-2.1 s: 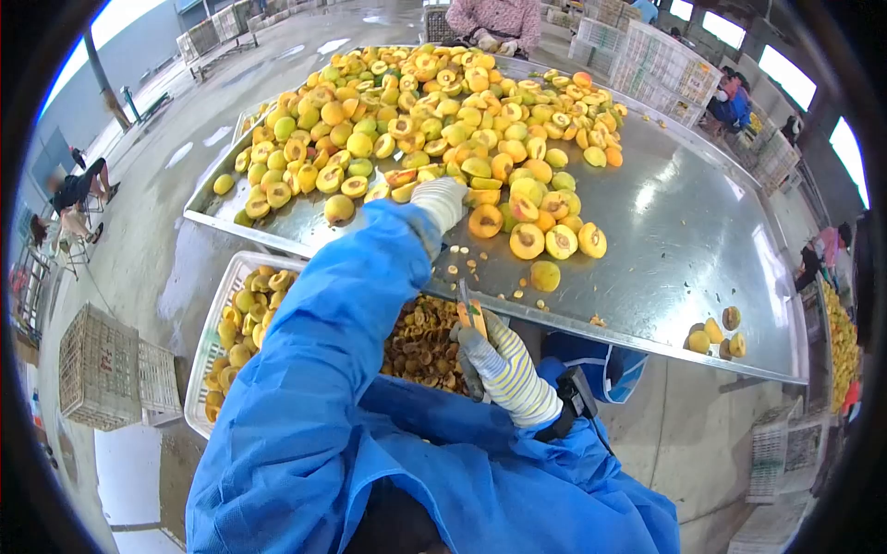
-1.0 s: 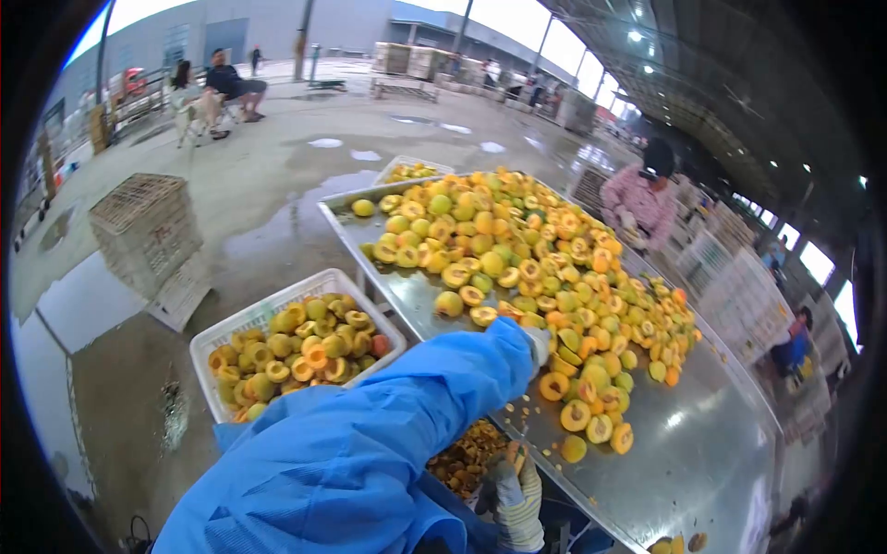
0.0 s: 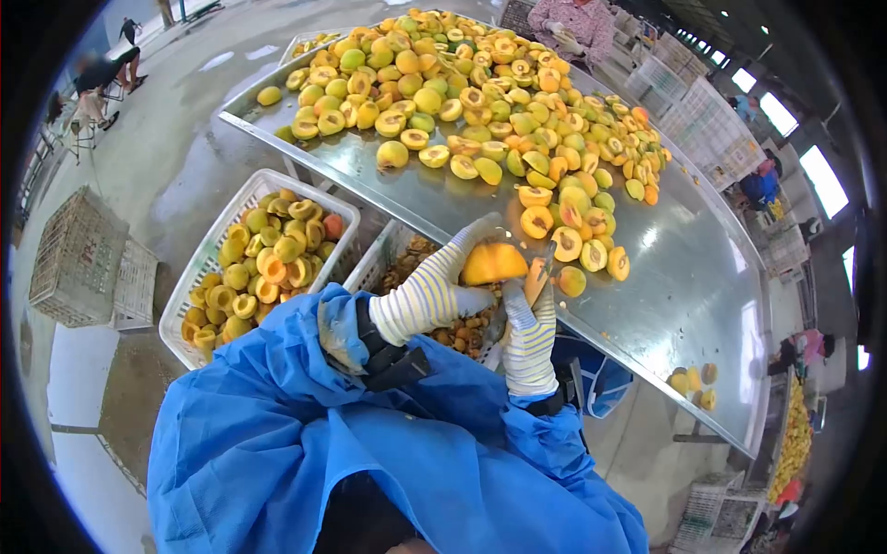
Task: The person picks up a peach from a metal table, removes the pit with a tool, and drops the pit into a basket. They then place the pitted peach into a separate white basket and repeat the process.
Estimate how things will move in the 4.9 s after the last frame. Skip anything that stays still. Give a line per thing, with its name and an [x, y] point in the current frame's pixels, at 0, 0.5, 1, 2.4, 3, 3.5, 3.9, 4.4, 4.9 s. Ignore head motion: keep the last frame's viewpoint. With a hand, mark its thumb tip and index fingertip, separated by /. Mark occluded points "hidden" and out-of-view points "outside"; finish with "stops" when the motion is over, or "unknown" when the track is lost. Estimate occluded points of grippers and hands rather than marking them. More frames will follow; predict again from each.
wooden-handled pitting tool: [535, 280] [516, 272] [483, 284] [483, 305] [483, 316] [495, 312] [511, 307] [572, 288] [537, 286]
orange peach half: [492, 263] [471, 256] [465, 256] [467, 257] [354, 220] hidden hidden hidden hidden
orange peach half: [536, 222] [536, 222] [536, 222] [536, 222] [536, 222] [536, 222] [536, 222] [534, 235] [492, 229]
peach pit with orange flesh: hidden [476, 261] [476, 264] [479, 275] [469, 304] [485, 298] [462, 275] hidden hidden
left hand: [493, 298]/[500, 225] [459, 247]/[495, 233] [438, 230]/[475, 226] [444, 216]/[475, 226] [364, 235]/[354, 202] [483, 321]/[507, 295] [462, 277]/[478, 273] [543, 231]/[549, 204] [502, 220]/[510, 207]
right hand: [513, 283]/[521, 261] [491, 279]/[497, 263] [469, 305]/[489, 288] [498, 306]/[465, 329] [487, 336]/[493, 311] [494, 331]/[508, 310] [511, 330]/[524, 315] [560, 300]/[568, 285] [528, 305]/[530, 285]

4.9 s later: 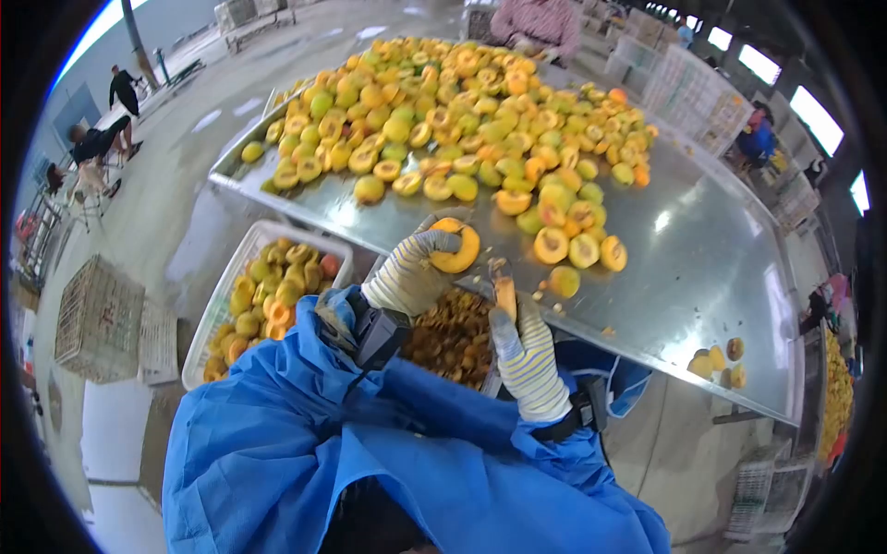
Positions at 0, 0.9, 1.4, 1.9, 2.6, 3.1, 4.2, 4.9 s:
wooden-handled pitting tool: [504, 294] [450, 313] [471, 316] [462, 322] [469, 304] [466, 306] [437, 330] [428, 334]
orange peach half: [452, 245] [451, 283] [436, 266] hidden hidden hidden hidden hidden
yellow-green peach half: [369, 190] [369, 190] [369, 190] [369, 190] [392, 202] [446, 281] [439, 295] [441, 306]
left hand: [454, 234]/[465, 220] [448, 239]/[467, 269] [412, 217]/[451, 234] [330, 245]/[317, 228] [369, 176]/[403, 180] [430, 245]/[456, 257] [436, 257]/[464, 283] [443, 273]/[464, 300]
right hand: [494, 314]/[500, 294] [449, 328]/[437, 344] [494, 312]/[462, 346] [461, 340]/[479, 344] [461, 326]/[468, 310] [458, 327]/[478, 312] [455, 324]/[436, 361] [439, 345]/[432, 373]

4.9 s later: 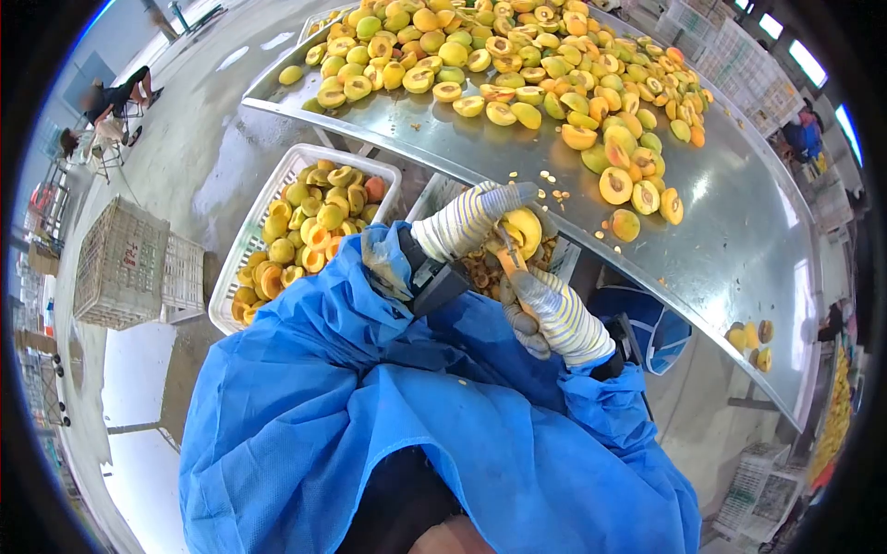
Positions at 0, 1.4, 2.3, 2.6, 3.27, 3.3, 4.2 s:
wooden-handled pitting tool: [509, 258] [521, 248] [535, 230] [524, 236] [512, 239] [513, 241] [515, 247]
yellow peach half: [446, 91] hidden [507, 186] [518, 199] [513, 205] [513, 208] [520, 217]
left hand: [531, 193]/[543, 226] [457, 96]/[459, 84] [491, 148]/[521, 162] [502, 152]/[537, 187] [501, 164]/[524, 193] [505, 168]/[523, 194] [521, 164]/[534, 198]
right hand: [523, 270]/[506, 302] [515, 282]/[521, 263] [526, 251]/[536, 246] [517, 259]/[536, 253] [513, 259]/[505, 258] [512, 260]/[505, 255] [537, 245]/[509, 282]

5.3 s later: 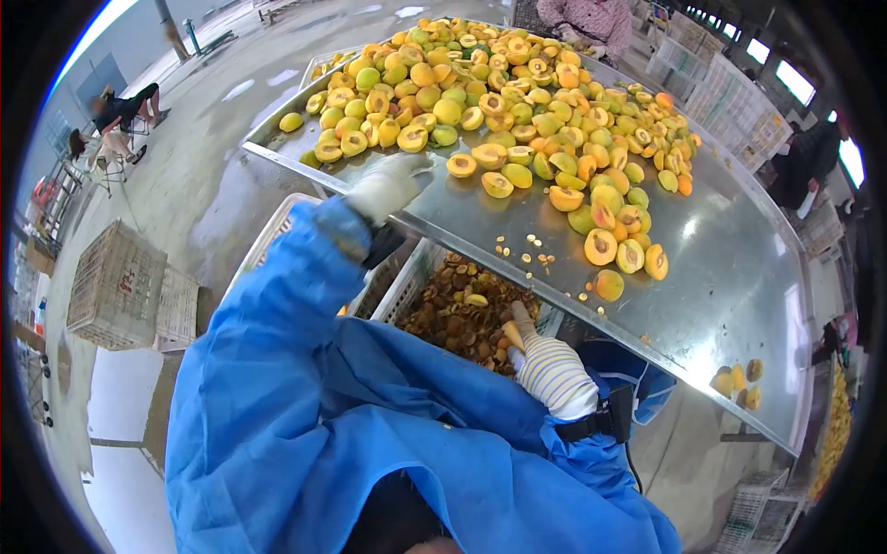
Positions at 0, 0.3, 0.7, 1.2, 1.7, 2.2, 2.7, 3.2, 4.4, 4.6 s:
wooden-handled pitting tool: [513, 334] [513, 322] [547, 289] [527, 300] [509, 306] [512, 317] [508, 318] [519, 321] [528, 319] [519, 318]
yellow peach half: [462, 165] [472, 165] [502, 207] [523, 272] [515, 278] [520, 293] [514, 291] [507, 297] hidden hidden
left hand: [430, 178]/[427, 165] [475, 170]/[458, 152] [504, 201]/[518, 192] [506, 240]/[533, 252] [505, 251]/[520, 258] [523, 256]/[526, 286] [509, 253]/[523, 283] [507, 245]/[538, 283] [425, 256]/[417, 246] [428, 220]/[412, 194]
right hand: [514, 350]/[524, 306] [512, 340]/[526, 313] [547, 307]/[535, 292] [519, 324]/[539, 308] [498, 333]/[507, 318] [517, 335]/[498, 342] [511, 336]/[497, 351] [523, 340]/[509, 345] [526, 337]/[525, 332] [517, 337]/[521, 333]

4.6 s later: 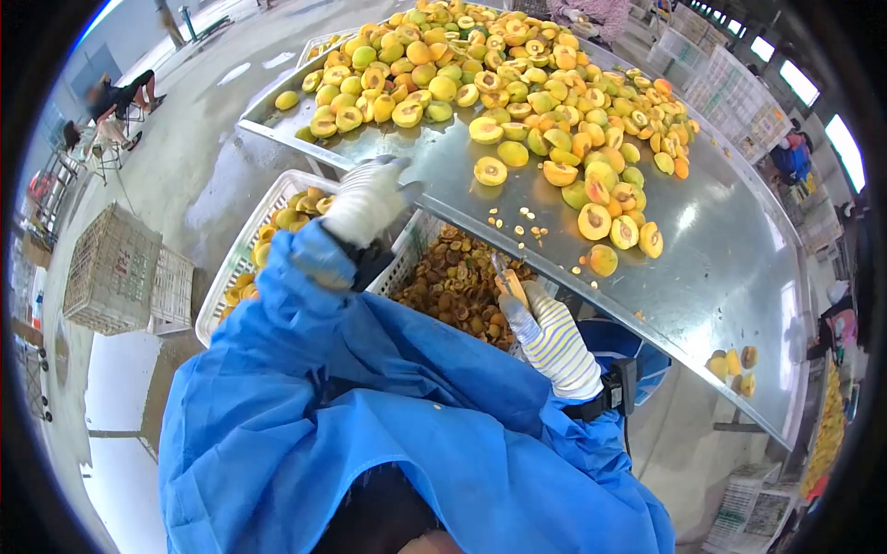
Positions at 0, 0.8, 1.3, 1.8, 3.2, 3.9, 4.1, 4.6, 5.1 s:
wooden-handled pitting tool: [510, 284] [544, 264] [524, 272] [496, 285] [502, 278] [494, 283] [489, 281] [507, 295] [502, 298]
yellow peach half: [489, 170] [518, 227] [492, 254] [486, 263] [501, 254] [502, 254] [501, 252] [484, 259] hidden
left hand: [420, 188]/[405, 164] [514, 225]/[524, 200] [490, 214]/[507, 219] [484, 210]/[505, 230] [496, 212]/[517, 228] [497, 210]/[521, 234] [492, 209]/[516, 231] [484, 203]/[512, 225] [358, 216]/[348, 196]
right hand: [508, 301]/[512, 301] [536, 277]/[529, 267] [514, 290]/[526, 273] [488, 305]/[511, 299] [506, 292]/[489, 310] [504, 294]/[481, 316] [489, 297]/[479, 310] [530, 297]/[495, 326] [504, 322]/[515, 283]

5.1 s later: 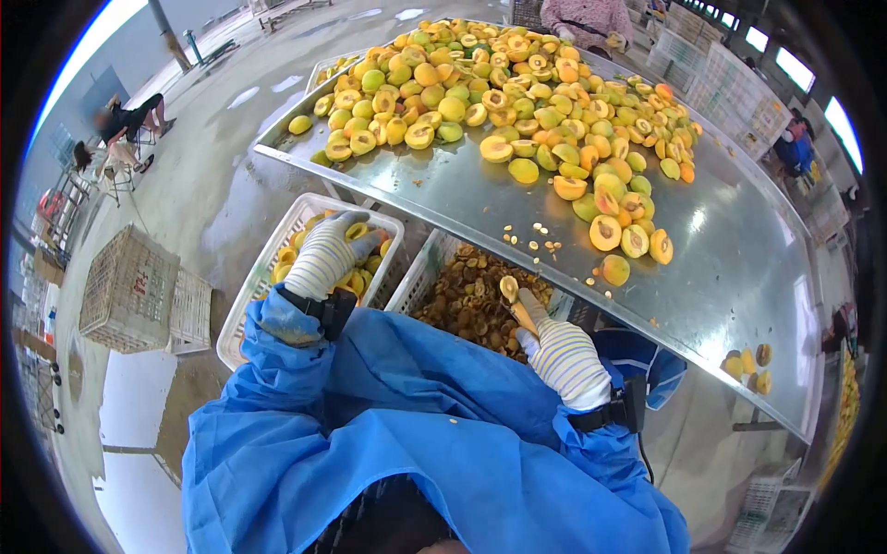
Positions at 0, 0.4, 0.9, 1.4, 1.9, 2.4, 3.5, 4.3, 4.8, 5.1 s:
wooden-handled pitting tool: [520, 312] [521, 322] [527, 308] [554, 289] [537, 294] [523, 297] [517, 308] [526, 312] [561, 305] [595, 311]
yellow-orange peach half: [495, 148] [496, 148] [494, 183] [524, 254] [520, 264] [520, 275] [521, 281] [496, 255] hidden hidden
left hand: [378, 237]/[367, 218] [488, 146]/[484, 128] [502, 177]/[506, 158] [505, 219]/[540, 237] [505, 229]/[531, 233] [508, 238]/[528, 245] [521, 237]/[537, 254] [501, 231]/[508, 220] [527, 237]/[534, 209] [614, 231]/[616, 209]
right hand: [522, 335]/[531, 297] [523, 339]/[534, 300] [524, 333]/[534, 298] [543, 312]/[557, 277] [527, 311]/[543, 307] [515, 314]/[534, 309] [534, 304]/[512, 335] [521, 330]/[530, 319] [554, 328]/[553, 317] [581, 340]/[586, 295]

